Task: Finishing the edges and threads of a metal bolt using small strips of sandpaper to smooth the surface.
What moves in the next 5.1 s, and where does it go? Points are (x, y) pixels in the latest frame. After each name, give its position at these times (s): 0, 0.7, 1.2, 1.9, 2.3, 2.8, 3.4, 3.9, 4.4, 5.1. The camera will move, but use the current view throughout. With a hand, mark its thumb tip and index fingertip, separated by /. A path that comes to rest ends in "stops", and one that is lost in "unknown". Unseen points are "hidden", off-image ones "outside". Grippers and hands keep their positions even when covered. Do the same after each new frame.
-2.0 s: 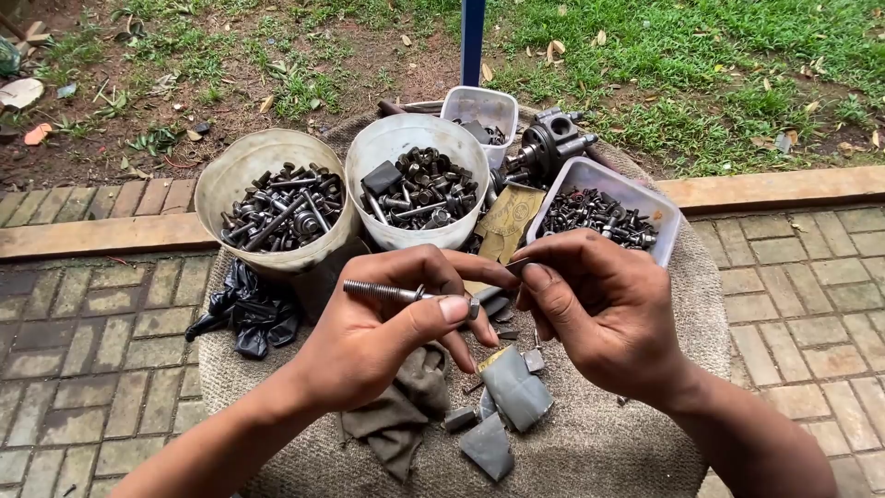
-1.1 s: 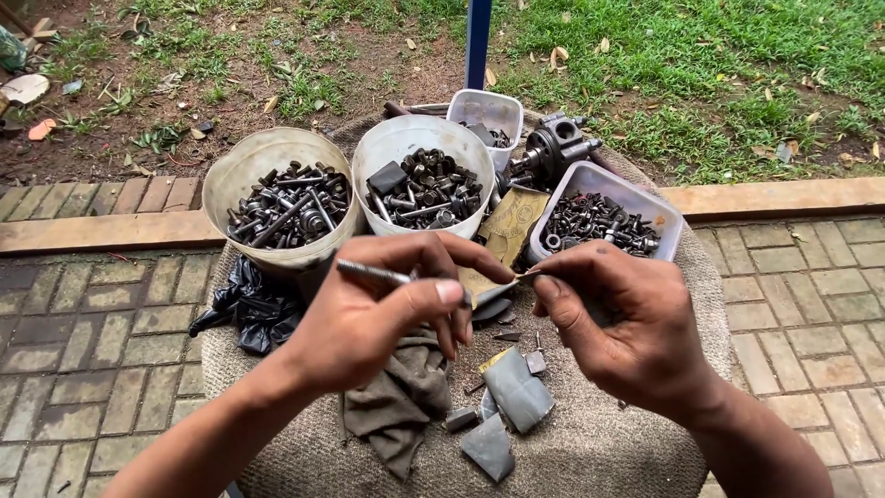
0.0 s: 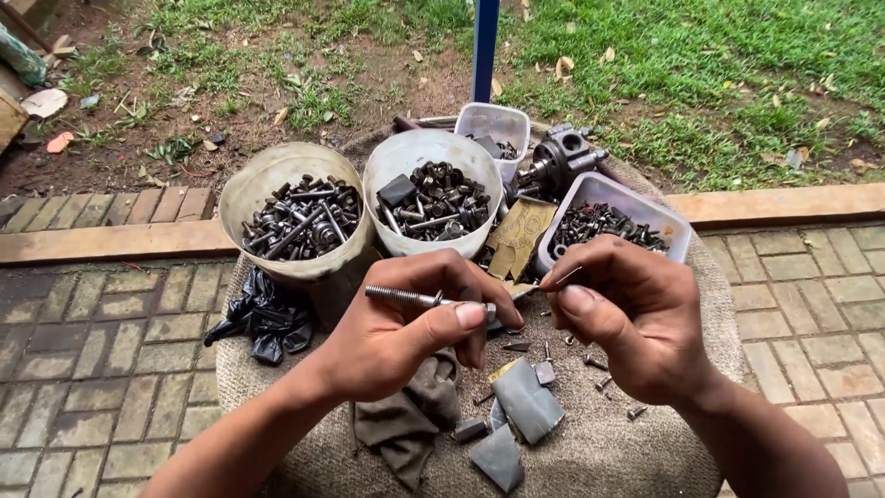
long metal bolt with washer: (430, 302) (448, 326) (445, 330) (438, 351) (439, 356) (436, 359) (439, 361) (433, 352) (431, 350) (434, 340)
small folded sandpaper strip: (567, 277) (553, 345) (547, 335) (507, 345) (509, 356) (512, 357) (505, 351) (511, 364) stops
left hand: (483, 311)/(507, 315) (503, 337)/(503, 349) (497, 340)/(491, 347) (485, 354)/(486, 353) (486, 360)/(489, 355) (483, 359)/(487, 358) (490, 359)/(487, 359) (484, 360)/(483, 353) (481, 352)/(471, 358) (483, 343)/(465, 352)
right hand: (569, 293)/(551, 287) (500, 359)/(509, 329) (509, 358)/(500, 312) (517, 354)/(504, 312) (520, 360)/(508, 325) (527, 369)/(515, 343) (522, 370)/(520, 341) (528, 384)/(498, 338) (516, 389)/(502, 336) (513, 385)/(501, 337)

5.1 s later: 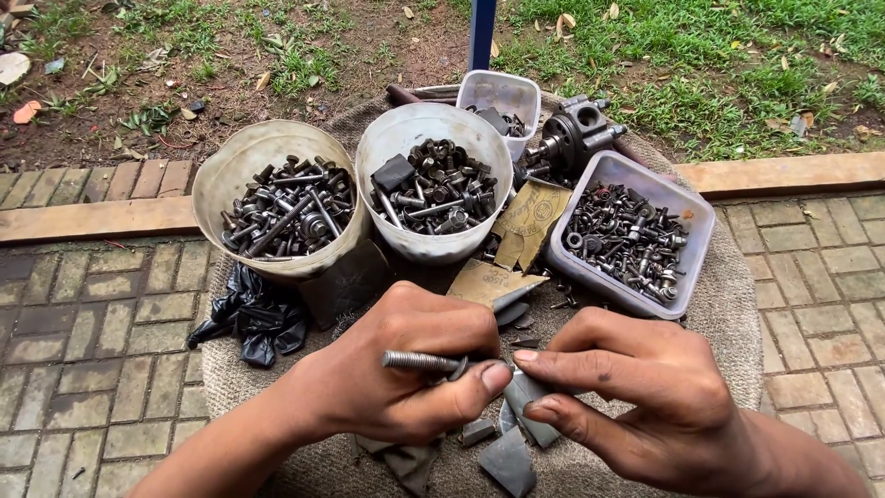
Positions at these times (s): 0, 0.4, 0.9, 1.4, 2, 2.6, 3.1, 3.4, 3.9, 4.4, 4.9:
long metal bolt with washer: (445, 365) (457, 364) (461, 342) (454, 318) (437, 319) (434, 320) (430, 346) (433, 336) (431, 337) (433, 348) (425, 350)
small folded sandpaper strip: (526, 386) (561, 350) (565, 358) (543, 314) (507, 322) (510, 335) (522, 306) (514, 354) (507, 341) (508, 365) (512, 366)
left hand: (505, 372)/(480, 375) (514, 376)/(484, 373) (527, 364)/(481, 362) (500, 324)/(480, 340) (481, 322)/(490, 331) (478, 329)/(441, 345) (484, 355)/(437, 366) (484, 346)/(427, 356) (479, 355)/(442, 364) (483, 359)/(433, 363) (478, 359)/(435, 365)
right hand: (534, 408)/(520, 354) (521, 382)/(527, 336) (516, 359)/(521, 329) (504, 326)/(502, 297) (522, 338)/(500, 301) (510, 360)/(498, 321) (521, 321)/(514, 289) (515, 378)/(502, 338) (509, 362)/(499, 324) (517, 381)/(499, 347) (516, 387)/(499, 344)

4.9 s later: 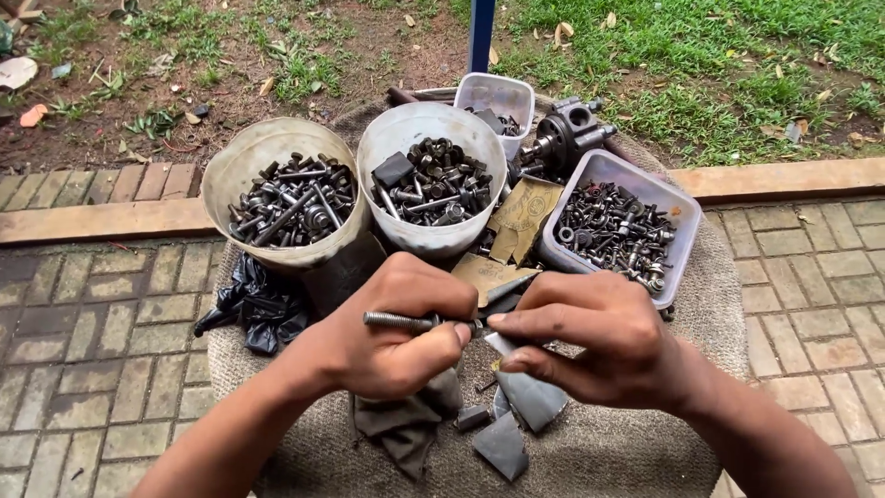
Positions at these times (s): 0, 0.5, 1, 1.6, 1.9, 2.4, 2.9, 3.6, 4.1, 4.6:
long metal bolt with washer: (422, 325) (428, 334) (420, 333) (428, 329) (427, 323) (427, 325) (429, 329) (429, 327) (428, 316) (436, 305)
small folded sandpaper strip: (503, 343) (499, 350) (505, 346) (498, 357) (499, 358) (502, 359) (505, 358) (507, 352) (522, 305) (504, 280)
left hand: (471, 334)/(430, 340) (474, 344)/(433, 350) (468, 343)/(423, 345) (461, 348)/(423, 341) (462, 346)/(436, 347) (462, 346)/(436, 347) (465, 349)/(426, 344) (462, 341)/(425, 336) (468, 312)/(427, 319) (480, 301)/(450, 309)
right hand: (507, 362)/(491, 323) (502, 370)/(490, 330) (509, 363)/(496, 324) (501, 375)/(486, 335) (500, 377)/(487, 336) (505, 382)/(487, 338) (505, 382)/(488, 341) (502, 375)/(485, 331) (504, 326)/(495, 282) (516, 291)/(490, 273)

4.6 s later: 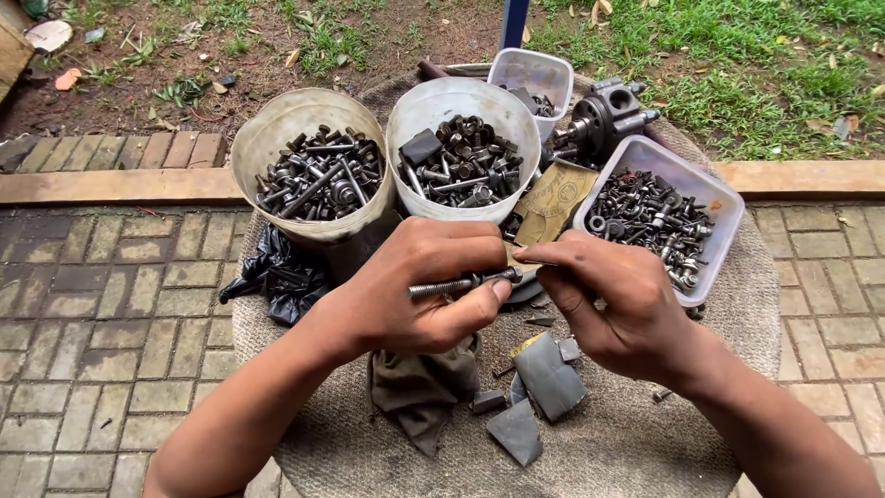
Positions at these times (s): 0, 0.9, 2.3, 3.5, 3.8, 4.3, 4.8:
small folded sandpaper strip: (532, 264) (543, 301) (527, 303) (527, 305) (526, 304) (525, 308) (554, 275)
left hand: (509, 284)/(477, 290) (509, 265)/(503, 325) (502, 284)/(459, 313) (501, 285)/(455, 311) (502, 287)/(455, 310) (501, 287)/(453, 312) (517, 286)/(467, 333)
right hand: (545, 276)/(519, 256) (539, 311)/(527, 314) (527, 312)/(552, 330) (527, 314)/(552, 332) (530, 313)/(548, 327) (529, 317)/(550, 333) (551, 286)/(555, 296)

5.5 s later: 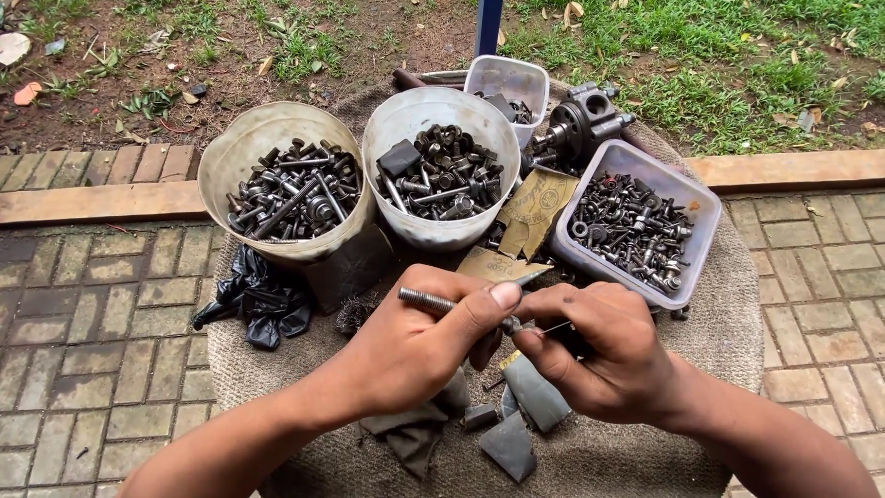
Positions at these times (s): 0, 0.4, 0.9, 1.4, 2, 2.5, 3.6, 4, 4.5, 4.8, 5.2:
long metal bolt with washer: (454, 308) (453, 324) (456, 334) (457, 335) (456, 340) (456, 341) (455, 348) (454, 351) (455, 347) (469, 350) (481, 357)
small folded sandpaper strip: (556, 329) (544, 324) (522, 341) (520, 341) (519, 348) (519, 347) (518, 351) (520, 357) (518, 355) (551, 323) (549, 320)
left hand: (515, 289)/(479, 365) (505, 324)/(452, 348) (494, 333)/(489, 356) (494, 332)/(470, 355) (493, 337)/(468, 357) (492, 336)/(468, 359) (502, 340)/(482, 360) (501, 342)/(481, 362) (505, 337)/(485, 357) (521, 348)/(486, 358) (524, 354)/(498, 342)
right hand: (524, 338)/(515, 307) (545, 335)/(517, 328) (522, 352)/(542, 363) (518, 353)/(548, 368) (519, 358)/(549, 373) (518, 356)/(549, 371) (523, 363)/(547, 373) (526, 371)/(547, 381) (521, 367)/(544, 381) (548, 334)/(539, 337) (533, 342)/(522, 321)

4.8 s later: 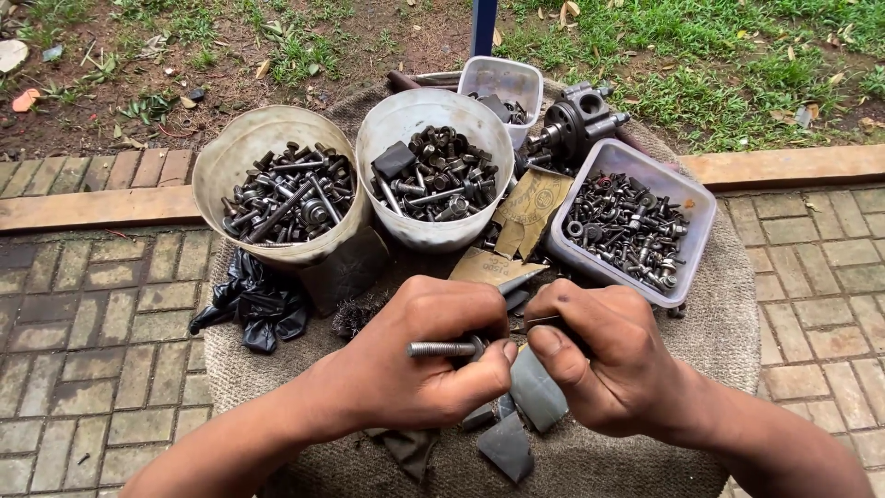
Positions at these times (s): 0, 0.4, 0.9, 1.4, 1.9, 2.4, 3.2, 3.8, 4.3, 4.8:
long metal bolt with washer: (460, 349) (473, 355) (493, 333) (486, 306) (491, 317) (504, 339) (507, 324) (513, 307) stops
small folded sandpaper strip: (543, 321) (541, 318) (531, 297) (534, 283) (554, 301) (555, 314) (529, 321) (528, 326) (527, 329) (527, 336)
left hand: (512, 345)/(478, 356) (517, 352)/(490, 341) (530, 355)/(482, 338) (526, 336)/(512, 301) (505, 330)/(529, 302) (503, 343)/(527, 316) (503, 326)/(516, 305) stops
right hand: (540, 332)/(531, 335) (525, 340)/(515, 319) (517, 319)/(510, 336) (519, 307)/(513, 323) (524, 333)/(507, 316) (526, 339)/(504, 325) (548, 346)/(525, 318) (541, 342)/(530, 307) (537, 345)/(527, 313) (535, 349)/(529, 319)

